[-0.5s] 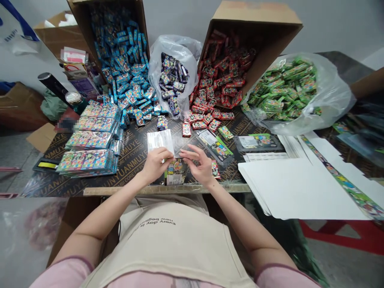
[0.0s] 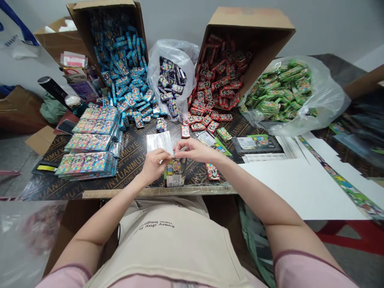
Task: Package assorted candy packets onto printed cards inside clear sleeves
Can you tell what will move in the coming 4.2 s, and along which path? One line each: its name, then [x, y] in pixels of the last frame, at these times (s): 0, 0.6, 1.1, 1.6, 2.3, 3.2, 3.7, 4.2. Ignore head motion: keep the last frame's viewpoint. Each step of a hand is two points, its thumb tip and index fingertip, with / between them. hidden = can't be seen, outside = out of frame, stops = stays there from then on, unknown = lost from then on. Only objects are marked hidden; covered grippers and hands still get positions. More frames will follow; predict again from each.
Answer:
printed card in clear sleeve: [175, 170] [174, 170] [174, 169] [173, 171] [162, 158] [156, 165] [147, 159] [143, 160]
blue candy packet: [139, 120] [139, 120] [139, 120] [139, 120] [139, 120] [139, 120] [139, 120] [148, 124]
left hand: [170, 158]/[173, 161] [170, 158]/[170, 161] [169, 159]/[169, 163] [176, 160]/[169, 164] [145, 146]/[143, 145] [152, 176]/[150, 159] [152, 170]/[148, 152] [153, 166]/[149, 149]
right hand: [175, 154]/[179, 155] [176, 158]/[178, 159] [173, 154]/[173, 159] [177, 154]/[175, 158] [179, 156]/[177, 152] [166, 148]/[169, 139] [153, 131]/[152, 120] [145, 131]/[145, 112]

